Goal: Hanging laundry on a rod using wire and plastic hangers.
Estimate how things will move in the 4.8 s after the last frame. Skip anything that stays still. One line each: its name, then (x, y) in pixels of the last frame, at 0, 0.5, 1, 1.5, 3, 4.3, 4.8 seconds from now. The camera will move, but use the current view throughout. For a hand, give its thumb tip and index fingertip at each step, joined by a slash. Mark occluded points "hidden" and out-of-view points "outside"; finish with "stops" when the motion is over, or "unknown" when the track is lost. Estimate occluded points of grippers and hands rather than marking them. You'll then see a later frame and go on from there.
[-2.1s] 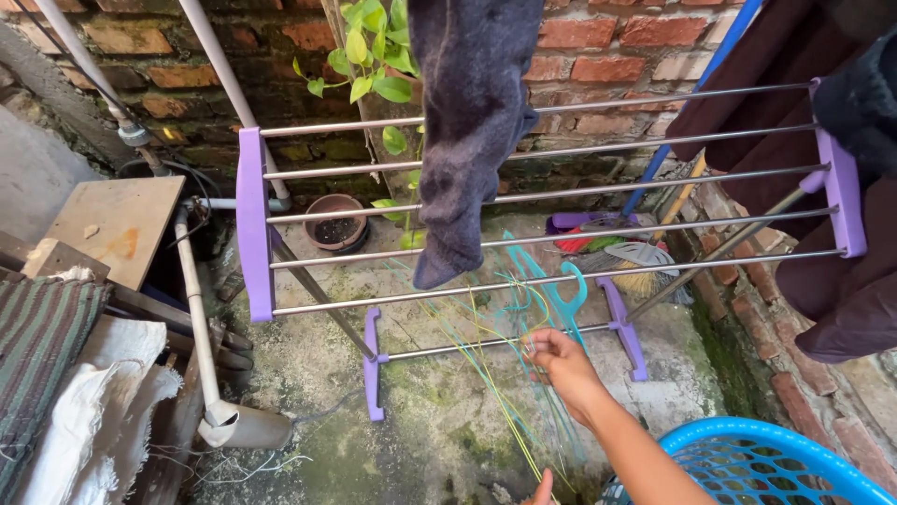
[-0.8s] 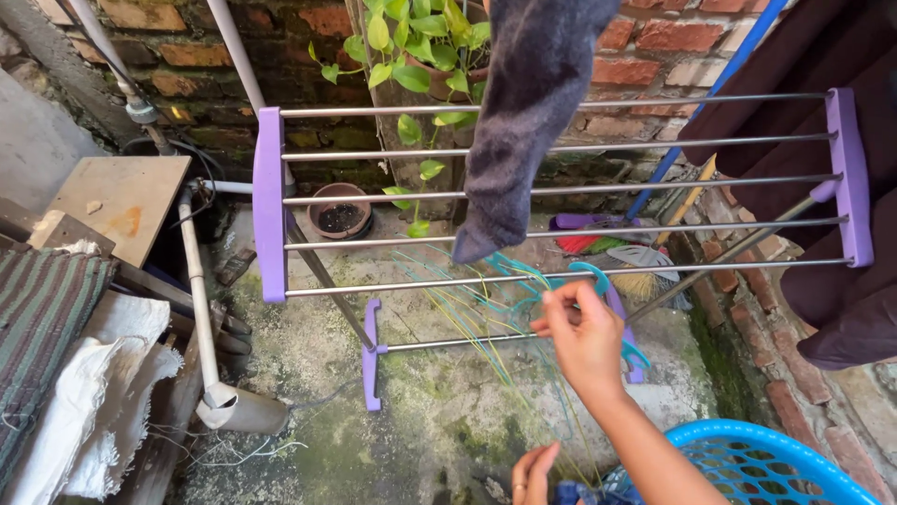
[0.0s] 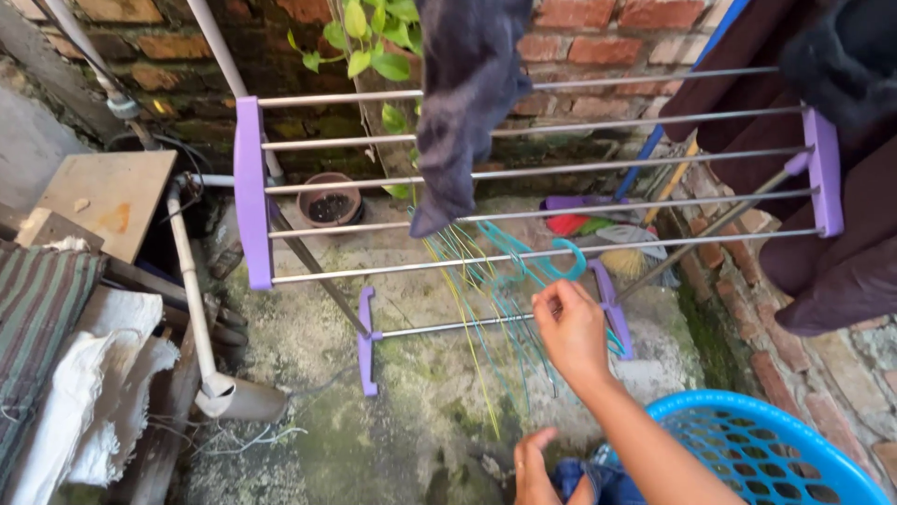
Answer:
blue jeans with tan patch: (596, 484) outside outside outside (590, 492) hidden outside
white wire hanger: hidden (519, 345) (519, 345) (519, 345) (559, 350) (683, 424) outside
teal plastic hanger: (547, 274) (547, 274) (559, 309) (560, 300) (608, 293) stops
left hand: (580, 472)/(551, 435) (574, 460)/(540, 401) (566, 455)/(539, 406) (564, 449)/(540, 408) (559, 474)/(535, 423) unknown
right hand: (534, 298)/(540, 301) (527, 361)/(531, 359) (559, 347)/(561, 350) (561, 356)/(564, 352) (539, 283)/(547, 282) (659, 326)/(648, 331) outside/(880, 396)

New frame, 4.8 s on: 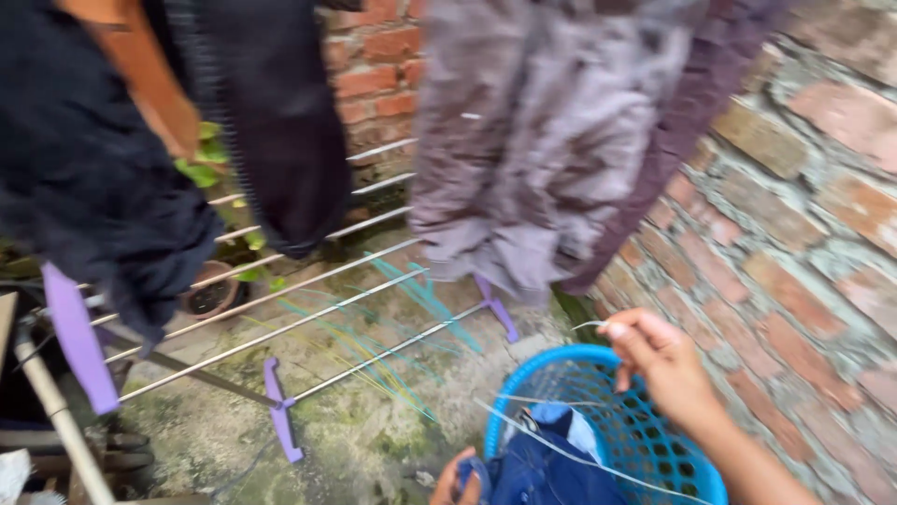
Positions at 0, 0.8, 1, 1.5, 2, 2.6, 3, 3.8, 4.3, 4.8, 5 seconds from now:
blue jeans with tan patch: (544, 470) (755, 499) outside outside hidden outside outside outside hidden hidden hidden
white wire hanger: (596, 428) outside outside hidden hidden hidden hidden hidden hidden hidden hidden
left hand: (476, 469)/(472, 447) (713, 463)/(734, 437) (896, 452)/outside outside unknown
right hand: (612, 328)/(598, 332) outside outside unknown

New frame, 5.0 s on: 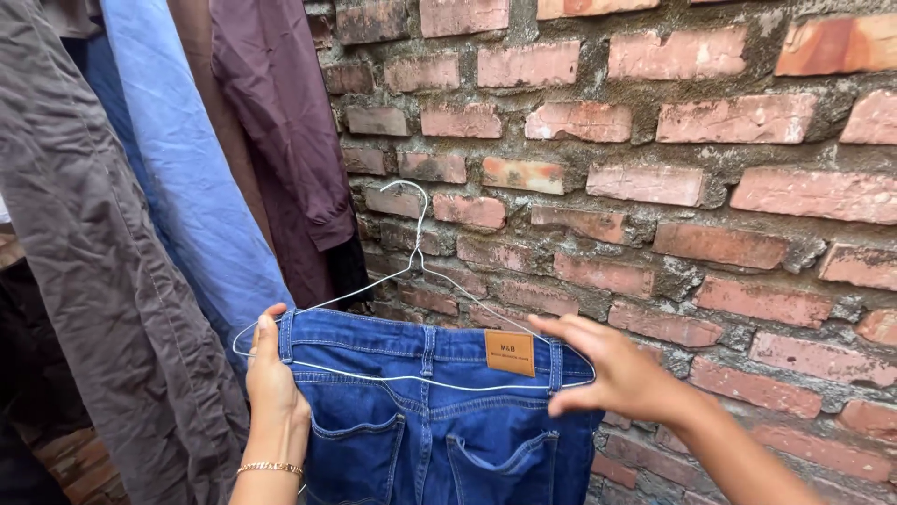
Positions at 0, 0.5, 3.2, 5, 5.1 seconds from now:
blue jeans with tan patch: (435, 421) (421, 382) outside hidden outside
white wire hanger: (418, 320) (401, 274) outside hidden hidden
left hand: (262, 316)/(284, 307) (236, 286)/(264, 273) unknown
right hand: (550, 409)/(530, 319) (525, 339)/(533, 275) unknown

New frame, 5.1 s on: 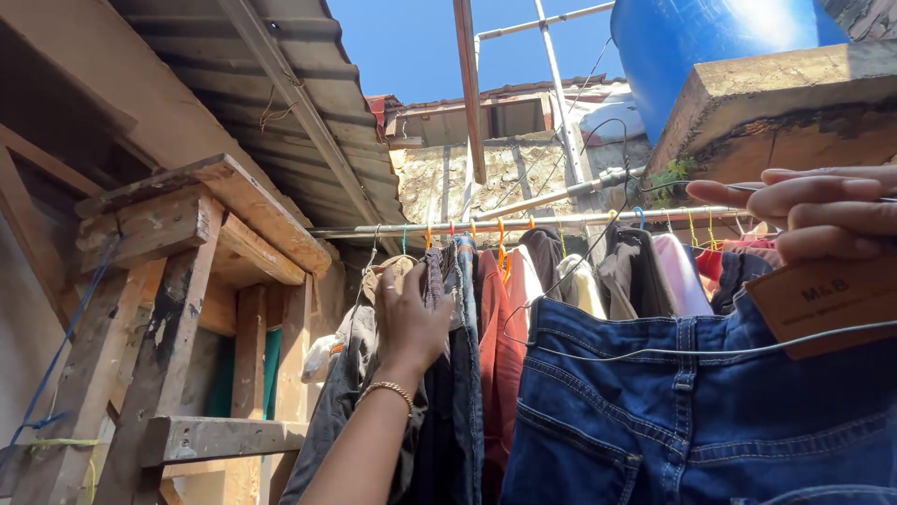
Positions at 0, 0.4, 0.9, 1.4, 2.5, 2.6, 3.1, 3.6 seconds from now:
blue jeans with tan patch: (701, 414) (695, 408) (654, 380) (670, 374) (650, 350) (610, 340) (534, 329) (520, 336)
white wire hanger: (666, 274) (624, 290) (586, 259) (613, 274) (586, 251) (557, 248) (515, 222) (497, 231)
rust-red shirt: (500, 351) (491, 287) (495, 339) (489, 369) (424, 291) (422, 290) (430, 265) (444, 277)
white shirt: (530, 281) (530, 281) (530, 281) (510, 270) (475, 355) (472, 353) (471, 328) (470, 288)
olive and tan garment: (376, 351) (342, 332) stops
left hand: (447, 298)/(411, 266) (511, 304)/(507, 292) (483, 316)/(472, 265) (497, 261)/(477, 228) (457, 266)/(450, 233) (457, 267)/(449, 227) (461, 258)/(454, 218) (476, 292)/(475, 236)
right hand: (850, 208)/(767, 223) (670, 205)/(615, 228) (603, 200)/(566, 203) (658, 208)/(616, 223) (626, 183)/(584, 196) (590, 180)/(558, 186) (523, 186)/(513, 191) (502, 210)/(498, 213)

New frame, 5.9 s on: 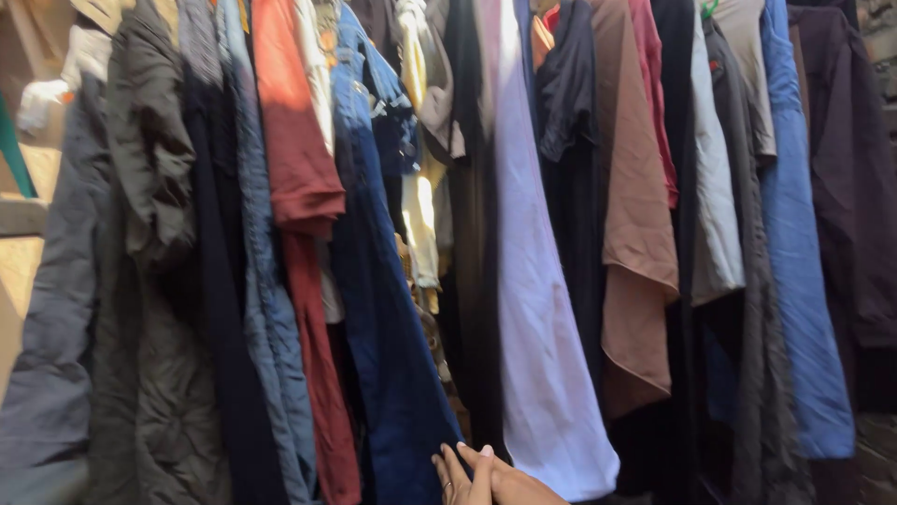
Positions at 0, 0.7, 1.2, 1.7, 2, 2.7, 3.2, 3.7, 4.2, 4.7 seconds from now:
right hand: (468, 475)/(451, 456) outside outside outside outside outside outside outside outside outside

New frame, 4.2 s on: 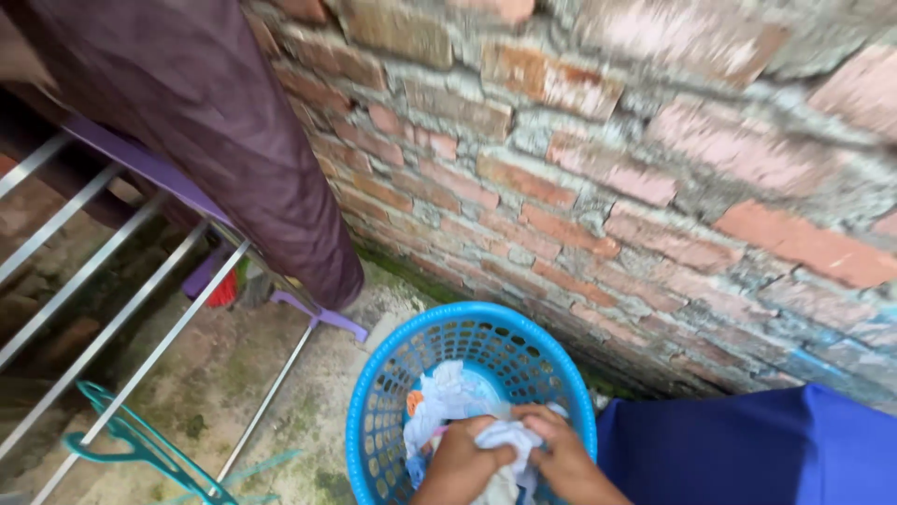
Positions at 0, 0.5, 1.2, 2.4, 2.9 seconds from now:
pale blue-grey underwear: (505, 449) (535, 446) (544, 399) (432, 487) (417, 480)
left hand: (514, 453)/(514, 436) (504, 430)/(496, 400) (372, 397)/(386, 364) outside/(358, 495) outside
right hand: (524, 444)/(515, 426) (520, 416)/(514, 407) (640, 346)/(646, 336) (515, 344)/(522, 373) (527, 330)/(528, 358)

